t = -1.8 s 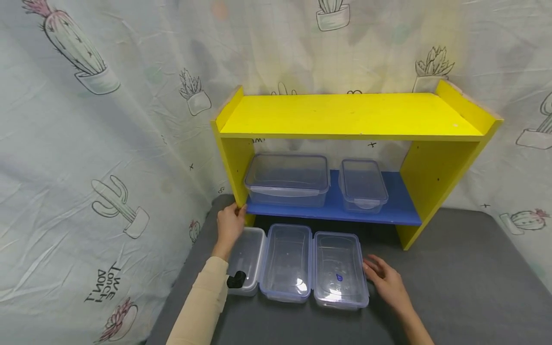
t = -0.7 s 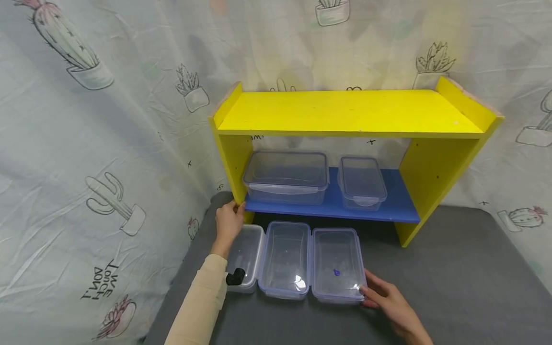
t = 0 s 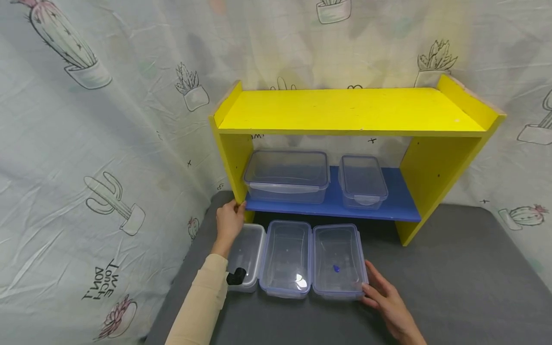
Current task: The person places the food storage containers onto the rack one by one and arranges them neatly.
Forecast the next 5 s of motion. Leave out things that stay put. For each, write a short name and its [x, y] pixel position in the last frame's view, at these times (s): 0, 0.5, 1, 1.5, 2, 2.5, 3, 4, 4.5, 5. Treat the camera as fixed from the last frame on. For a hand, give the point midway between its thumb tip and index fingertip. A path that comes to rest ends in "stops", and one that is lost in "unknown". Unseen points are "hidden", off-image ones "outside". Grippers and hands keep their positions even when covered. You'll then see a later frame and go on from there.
clear container with blue lid valve: [338, 262] [343, 261] [347, 259] [351, 258] [355, 255] [361, 250] [369, 242] [393, 220] [404, 207] [419, 193]
right hand: [363, 275] [367, 276] [375, 274] [382, 272] [388, 270] [395, 268] [404, 263] [429, 249] [441, 241] [453, 228]

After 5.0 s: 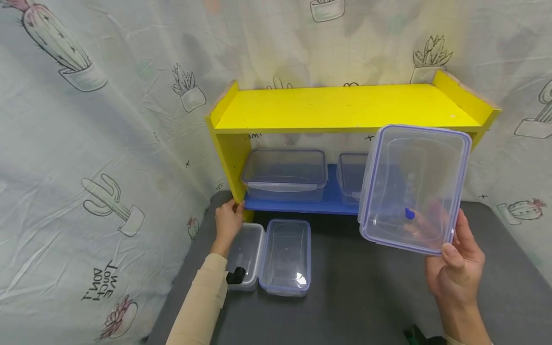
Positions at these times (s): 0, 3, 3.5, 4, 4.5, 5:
clear container with blue lid valve: [414, 190] hidden hidden [448, 99] [440, 95] [430, 89]

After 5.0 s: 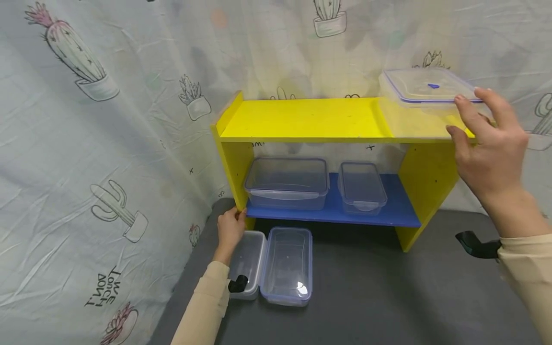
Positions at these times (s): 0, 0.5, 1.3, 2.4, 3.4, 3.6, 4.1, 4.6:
right hand: [454, 107] [448, 103] [444, 161] [372, 212] [326, 245] [319, 250] [308, 264] [301, 274]

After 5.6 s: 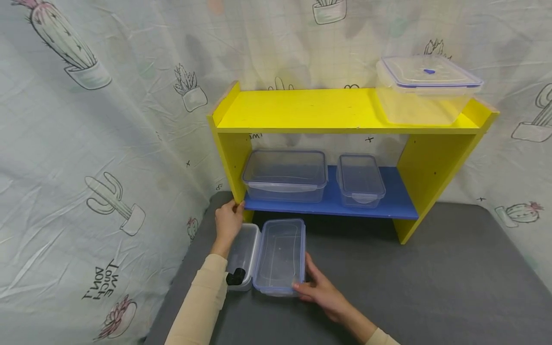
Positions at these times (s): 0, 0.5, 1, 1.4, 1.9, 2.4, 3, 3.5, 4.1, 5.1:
clear container with plain blue-rimmed lid: [280, 257] [289, 257] [294, 262] [297, 260] [301, 255] [305, 248] [319, 231] [329, 219] [345, 192] [347, 161]
right hand: [297, 269] [309, 272] [316, 277] [320, 277] [327, 275] [332, 272] [347, 261] [357, 253] [374, 229] [380, 198]

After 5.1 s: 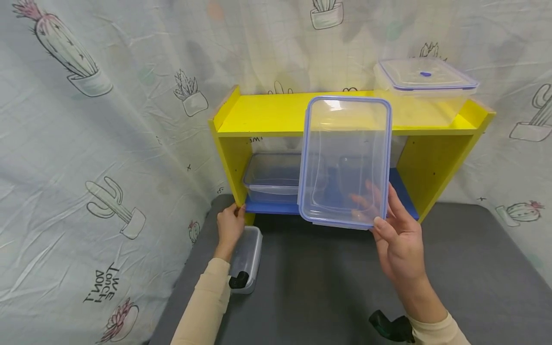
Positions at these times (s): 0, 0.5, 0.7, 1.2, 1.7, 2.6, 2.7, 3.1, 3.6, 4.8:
clear container with plain blue-rimmed lid: [345, 162] [345, 147] [344, 144] [344, 130] [346, 115] [351, 106] [351, 105] [350, 105] [349, 103] [345, 95]
right hand: [379, 199] [384, 182] [384, 175] [385, 154] [390, 127] [394, 98] [393, 97] [399, 98] [353, 132] [356, 124]

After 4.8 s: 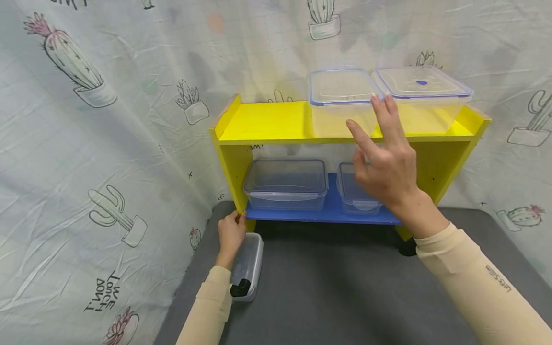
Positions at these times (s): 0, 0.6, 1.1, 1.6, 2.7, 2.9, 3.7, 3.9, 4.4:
left hand: [241, 216] [241, 216] [241, 216] [241, 216] [234, 219] [226, 229] [217, 266] [220, 271] [221, 275]
right hand: [355, 131] [419, 165] [454, 172] [441, 184] [417, 217] stops

